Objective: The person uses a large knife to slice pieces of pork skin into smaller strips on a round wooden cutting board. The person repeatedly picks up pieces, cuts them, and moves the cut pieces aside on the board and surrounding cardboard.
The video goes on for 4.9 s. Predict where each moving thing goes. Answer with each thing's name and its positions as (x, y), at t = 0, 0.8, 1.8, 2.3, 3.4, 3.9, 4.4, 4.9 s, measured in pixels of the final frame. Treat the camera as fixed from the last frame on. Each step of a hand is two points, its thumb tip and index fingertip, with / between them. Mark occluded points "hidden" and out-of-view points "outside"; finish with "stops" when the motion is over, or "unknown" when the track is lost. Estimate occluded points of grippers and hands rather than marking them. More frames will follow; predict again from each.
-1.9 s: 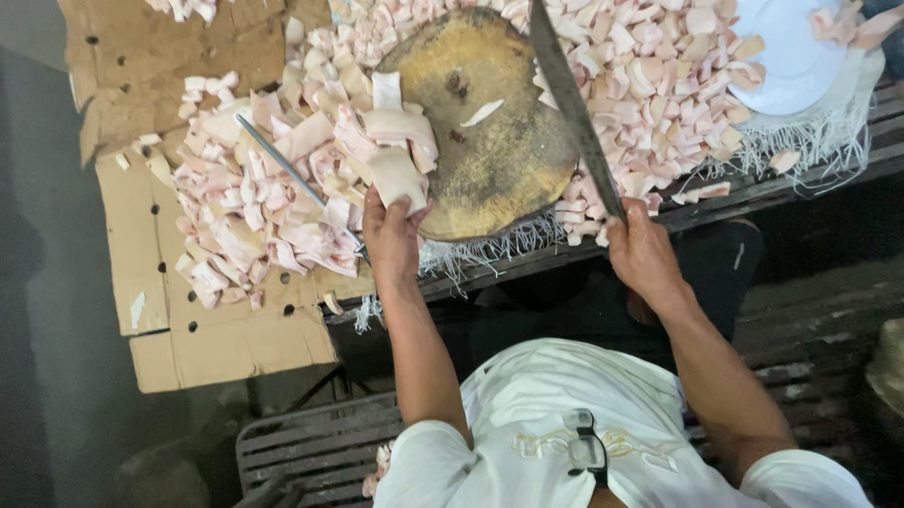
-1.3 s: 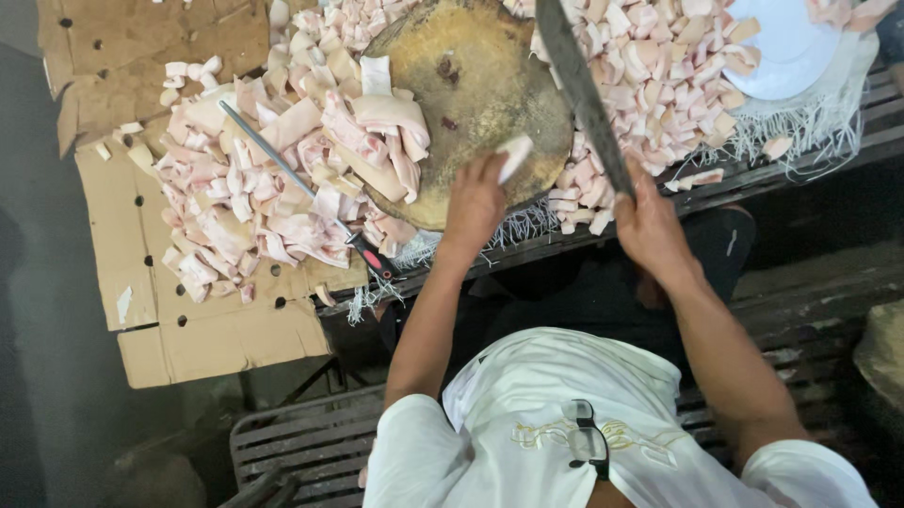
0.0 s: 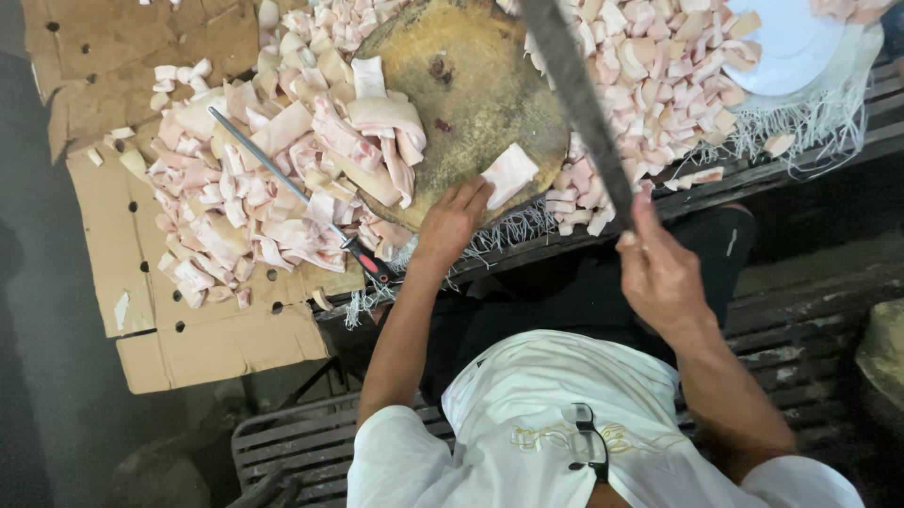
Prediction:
large knife: (588, 120) (558, 127) (602, 111) (528, 154) (529, 199) (593, 107) (619, 128) (574, 134)
long pale pork skin strip: (388, 117) (388, 117) (388, 117) (388, 117) (388, 117) (417, 113) (472, 100) (510, 172)
left hand: (478, 215)/(487, 187) (483, 207)/(497, 179) (481, 202)/(492, 177) (484, 198)/(495, 175) (389, 153)/(383, 115) (393, 122)/(405, 94) (444, 89)/(441, 81) (477, 190)/(474, 181)
right hand: (629, 243)/(643, 200) (611, 229)/(615, 199) (637, 242)/(655, 212) (595, 252)/(590, 213) (598, 256)/(595, 231) (625, 184)/(629, 156) (631, 211)/(634, 183) (613, 231)/(620, 185)

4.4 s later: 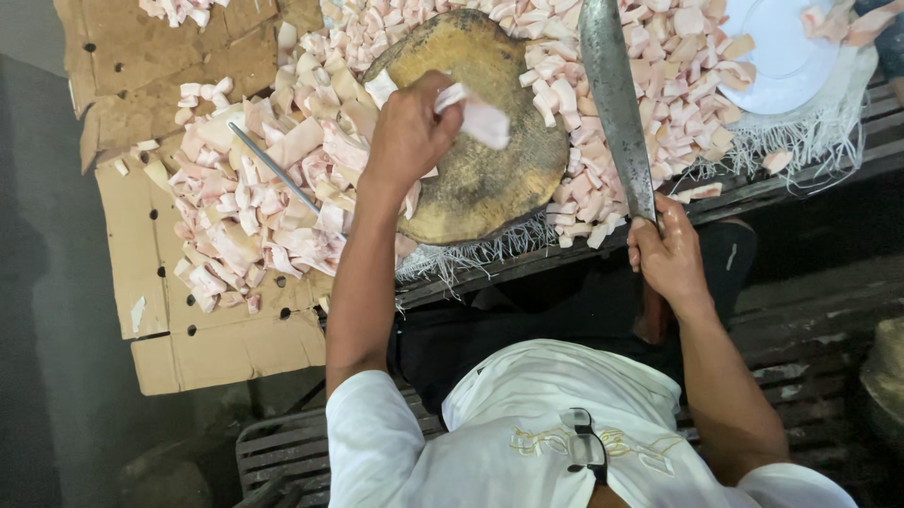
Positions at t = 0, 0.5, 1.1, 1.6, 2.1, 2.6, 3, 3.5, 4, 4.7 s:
large knife: (624, 141) (580, 147) (553, 178) (543, 173) (580, 134) (624, 121) (542, 152) (521, 178) (519, 187) (555, 160)
long pale pork skin strip: (475, 116) (515, 183) (519, 203) (515, 200) (521, 193) (517, 192) (514, 197) (512, 198) (511, 197) hidden
left hand: (453, 103)/(450, 95) (485, 200)/(482, 191) (488, 218)/(486, 207) (492, 215)/(487, 204) (497, 203)/(493, 196) (497, 200)/(495, 197) (496, 199)/(494, 195) (499, 198)/(496, 196) (465, 208)/(455, 196) (438, 109)/(406, 107)
right hand: (636, 223)/(639, 195) (618, 242)/(625, 197) (609, 264)/(603, 222) (604, 264)/(599, 221) (618, 257)/(629, 223) (628, 250)/(655, 223) (602, 251)/(600, 212) (590, 269)/(580, 225) (589, 277)/(577, 236) (623, 238)/(608, 197)

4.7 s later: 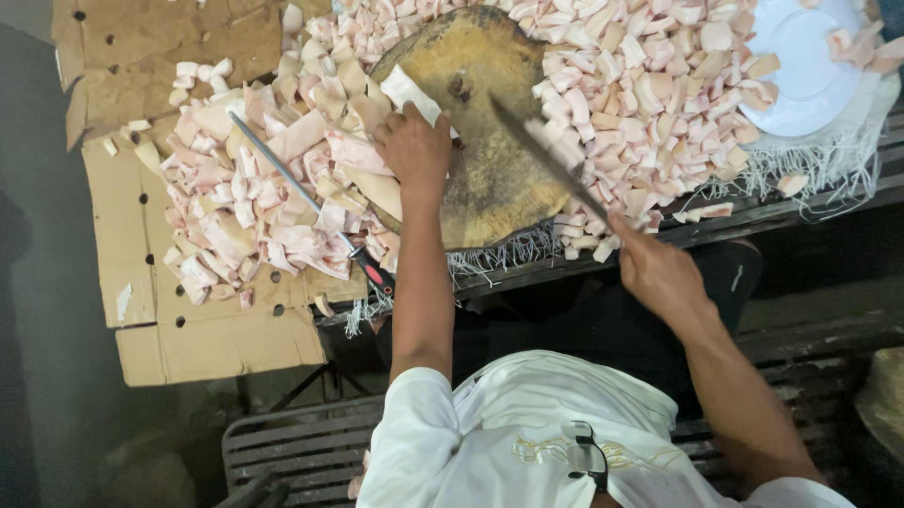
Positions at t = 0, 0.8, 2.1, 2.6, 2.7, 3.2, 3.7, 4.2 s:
large knife: (561, 174) (666, 136) (590, 132) (569, 163) (606, 135) (560, 163) (539, 180) (528, 190)
white pork skin strip: (408, 95) (438, 96) (529, 199) (520, 214) (522, 210) (520, 207) stops
left hand: (445, 118)/(413, 115) (454, 119)/(439, 97) (512, 230)/(514, 193) (497, 247)/(496, 216) (490, 247)/(496, 220) (494, 240)/(502, 220) (494, 235)/(505, 215) (498, 232)/(506, 212)
right hand: (626, 253)/(612, 212) (667, 217)/(689, 168) (644, 259)/(654, 220) (622, 265)/(624, 225) (645, 260)/(659, 227) (619, 268)/(622, 229) (601, 271)/(594, 229) (595, 279)/(584, 238)

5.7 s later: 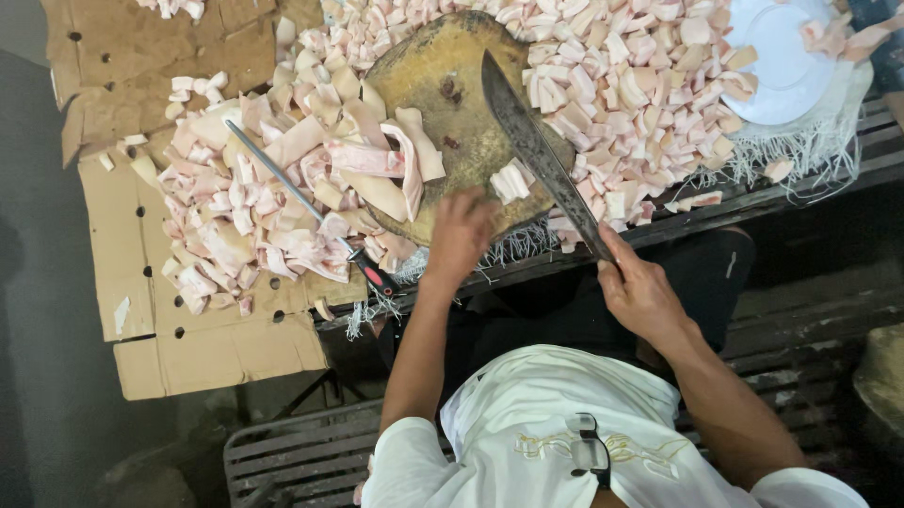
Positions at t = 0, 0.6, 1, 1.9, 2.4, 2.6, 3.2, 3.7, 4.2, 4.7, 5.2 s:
large knife: (548, 169) (581, 110) (600, 131) (612, 125) (588, 124) (629, 129) (589, 131) (565, 135) (531, 170) (514, 194) (527, 199)
pink meaty pork skin strip: (366, 159) (377, 166) (435, 177) (503, 193) (498, 191) (496, 192) (507, 195) (508, 194) (504, 201) (492, 197) hidden
left hand: (482, 223)/(493, 201) (361, 176)/(354, 151) (434, 191)/(427, 172) (467, 205)/(461, 194) (466, 203)/(462, 193) (465, 203)/(460, 194) (479, 199)/(475, 192) (482, 196)/(478, 191) (483, 198)/(478, 193) (422, 199)/(402, 192) (387, 192)/(361, 188)
right hand: (601, 267)/(603, 224) (621, 198)/(626, 154) (630, 222)/(637, 179) (627, 249)/(651, 225) (630, 242)/(643, 202) (645, 249)/(676, 216) (625, 257)/(640, 224) (620, 253)/(627, 219) (600, 267)/(597, 228) (581, 273)/(570, 230) (613, 263)/(593, 225)

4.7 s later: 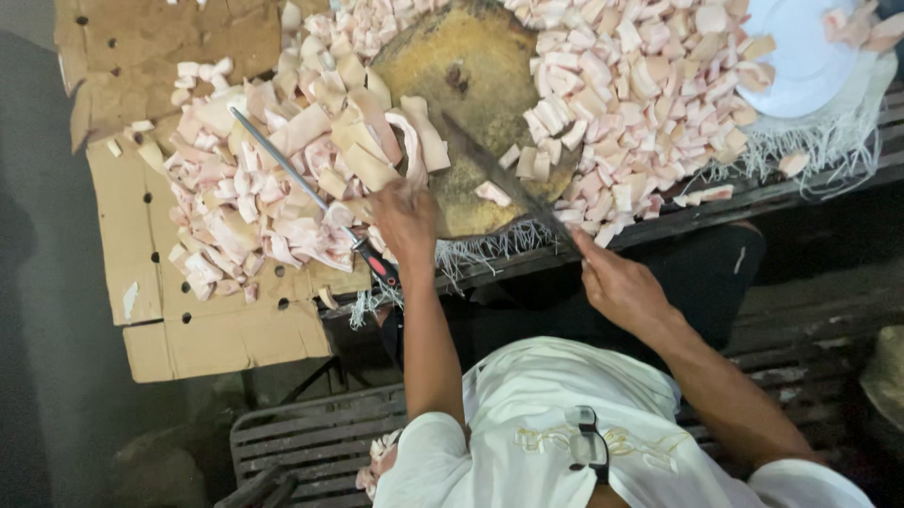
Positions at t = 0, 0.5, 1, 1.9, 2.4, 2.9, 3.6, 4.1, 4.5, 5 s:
large knife: (516, 190) (529, 195) (651, 78) (608, 117) (653, 111) (623, 120) (567, 142) (591, 131) (545, 171) (586, 143)
flat tan pork skin strip: (371, 168) (372, 177) (356, 163) (531, 182) (525, 183) (526, 184) (520, 188) (512, 193) (517, 189) hidden
left hand: (422, 195)/(401, 189) (387, 188)/(361, 184) (388, 174)/(371, 173) (503, 217)/(490, 183) (481, 216)/(487, 203) (485, 217)/(493, 200) (491, 212)/(498, 198) (491, 210)/(494, 200) (426, 195)/(401, 175) (385, 155)/(393, 154)
right hand: (584, 271)/(572, 227) (616, 261)/(596, 222) (658, 130)/(670, 77) (640, 235)/(648, 201) (654, 241)/(678, 205) (653, 248)/(674, 213) (612, 257)/(615, 223) (613, 261)/(623, 244) (602, 272)/(602, 228) (633, 231)/(629, 190)

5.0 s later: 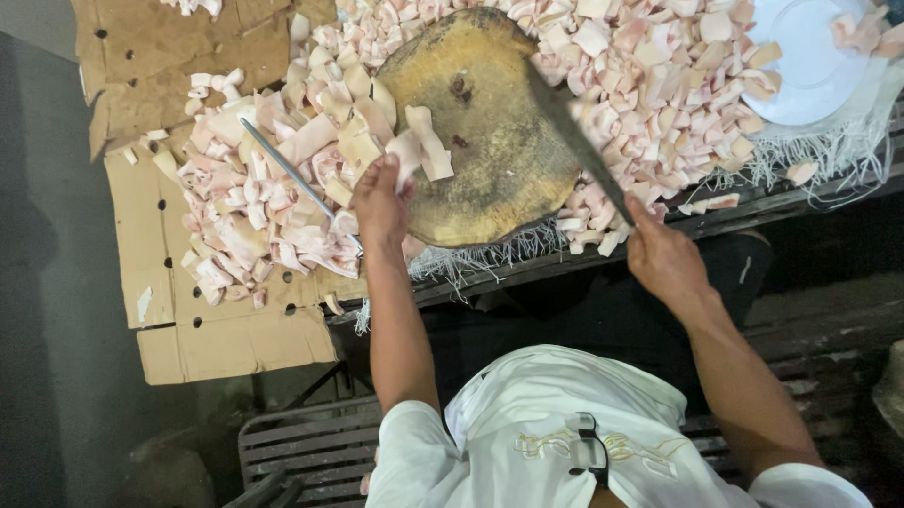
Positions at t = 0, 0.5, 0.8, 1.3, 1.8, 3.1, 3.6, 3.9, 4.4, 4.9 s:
large knife: (586, 148) (594, 155) (592, 143) (633, 123) (574, 169) (555, 177) (532, 180) (599, 128) (545, 145) (532, 185)
curved pink pork skin strip: (403, 155) (530, 159) (522, 169) (537, 159) (544, 179) (513, 196) (506, 195) (506, 197) (500, 206) (493, 210)
left hand: (389, 158)/(396, 158) (491, 208)/(496, 195) (485, 213)/(487, 198) (519, 189)/(522, 161) (537, 200)/(530, 167) (472, 225)/(477, 213) (472, 224)/(478, 210) (472, 222)/(478, 211) (474, 223)/(476, 213) (466, 224)/(463, 213)
right hand: (633, 235)/(629, 195) (637, 242)/(638, 204) (636, 243)/(642, 204) (667, 227)/(682, 192) (634, 256)/(625, 212) (606, 262)/(603, 221) (594, 268)/(583, 228) (633, 253)/(652, 219) (614, 266)/(620, 230) (596, 278)/(596, 237)

